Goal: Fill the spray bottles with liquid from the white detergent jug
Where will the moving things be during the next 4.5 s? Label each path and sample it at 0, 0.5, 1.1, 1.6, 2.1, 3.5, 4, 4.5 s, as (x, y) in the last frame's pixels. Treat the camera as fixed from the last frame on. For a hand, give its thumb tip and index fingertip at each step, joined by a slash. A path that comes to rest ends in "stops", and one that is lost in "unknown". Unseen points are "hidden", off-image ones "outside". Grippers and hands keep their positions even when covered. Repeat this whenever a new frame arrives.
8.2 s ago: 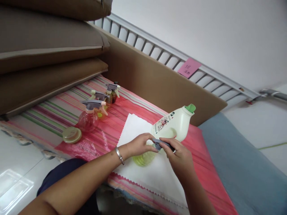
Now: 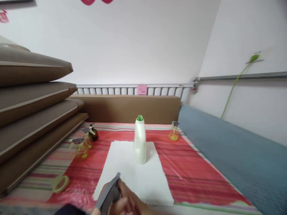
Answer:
pink translucent spray bottle: hidden (131, 201) (136, 172) (136, 175) (135, 175) (137, 172) (138, 171) (138, 170)
grey and peach spray head with tube: (108, 194) (94, 178) (112, 168) (128, 170) (129, 174) (134, 177) stops
white detergent jug with green spout: (140, 140) (140, 140) (140, 140) (140, 140) (140, 139) hidden (156, 177) (156, 176)
left hand: (126, 199)/(127, 205) (108, 168)/(108, 174) (121, 162)/(117, 162) (132, 169)/(133, 168) (135, 171)/(134, 167) (130, 180)/(136, 171) stops

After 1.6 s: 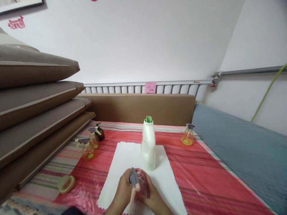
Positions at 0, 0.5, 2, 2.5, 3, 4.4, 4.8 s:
pink translucent spray bottle: (143, 186) (142, 186) (144, 182) (146, 181) stops
grey and peach spray head with tube: (135, 179) (136, 183) (141, 187) (143, 187) stops
white detergent jug with green spout: (148, 144) (148, 143) hidden (172, 204) (173, 203) (175, 199) (175, 198)
left hand: (138, 178)/(140, 177) (142, 181)/(141, 175) (137, 191)/(143, 180) (138, 192)/(144, 182) (139, 191)/(144, 181) (138, 192)/(144, 184) (139, 191)/(145, 181)
right hand: (138, 196)/(140, 170) (150, 149)/(152, 147) unknown

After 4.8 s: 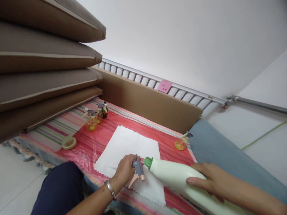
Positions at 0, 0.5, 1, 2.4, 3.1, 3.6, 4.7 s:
white detergent jug with green spout: (183, 182) (183, 182) (183, 181) (183, 180) (183, 180) (183, 180) (176, 166)
right hand: (185, 178)/(192, 184) (186, 178)/(192, 183) (186, 177)/(192, 183) (186, 178)/(191, 182) (187, 178)/(190, 182) (187, 178)/(190, 182) (184, 149)/(185, 157)

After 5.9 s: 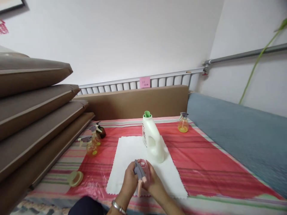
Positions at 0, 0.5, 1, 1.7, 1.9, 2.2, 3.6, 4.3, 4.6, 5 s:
pink translucent spray bottle: (145, 171) (146, 174) (145, 174) (161, 171) (161, 175) hidden (161, 176) (162, 176) (161, 178) (164, 179)
grey and peach spray head with tube: (140, 171) (140, 172) (135, 165) (136, 147) (122, 135) (122, 136) (149, 153) (146, 154) (149, 153) (149, 155)
left hand: (142, 172)/(142, 162) (145, 171)/(143, 162) (140, 164)/(138, 160) (147, 144)/(143, 140) (131, 123)/(132, 123) (133, 126)/(134, 125) (157, 154)/(152, 150) (157, 159)/(151, 153) (161, 156)/(156, 153) (162, 158)/(155, 154)

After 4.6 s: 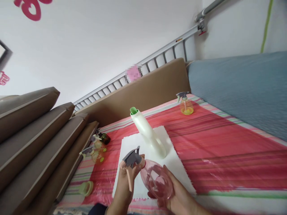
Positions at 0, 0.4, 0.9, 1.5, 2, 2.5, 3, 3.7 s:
pink translucent spray bottle: (157, 180) (157, 182) (155, 181) (153, 175) (152, 182) (153, 171) (154, 172) (151, 175)
grey and peach spray head with tube: (131, 159) (130, 162) (120, 158) (117, 161) (124, 153) (122, 153) stops
left hand: (143, 161)/(141, 156) (143, 162)/(139, 157) (133, 158)/(130, 153) (133, 159)/(127, 155) (133, 155)/(125, 150) (132, 153)/(126, 154) (132, 153)/(125, 152) (132, 154)/(127, 151)
right hand: (161, 165)/(151, 169) (162, 166)/(149, 174) (163, 167)/(145, 184) (166, 186)/(153, 162) (166, 176)/(148, 176) (158, 187)/(159, 159) (157, 182)/(160, 160) (162, 169)/(153, 164)

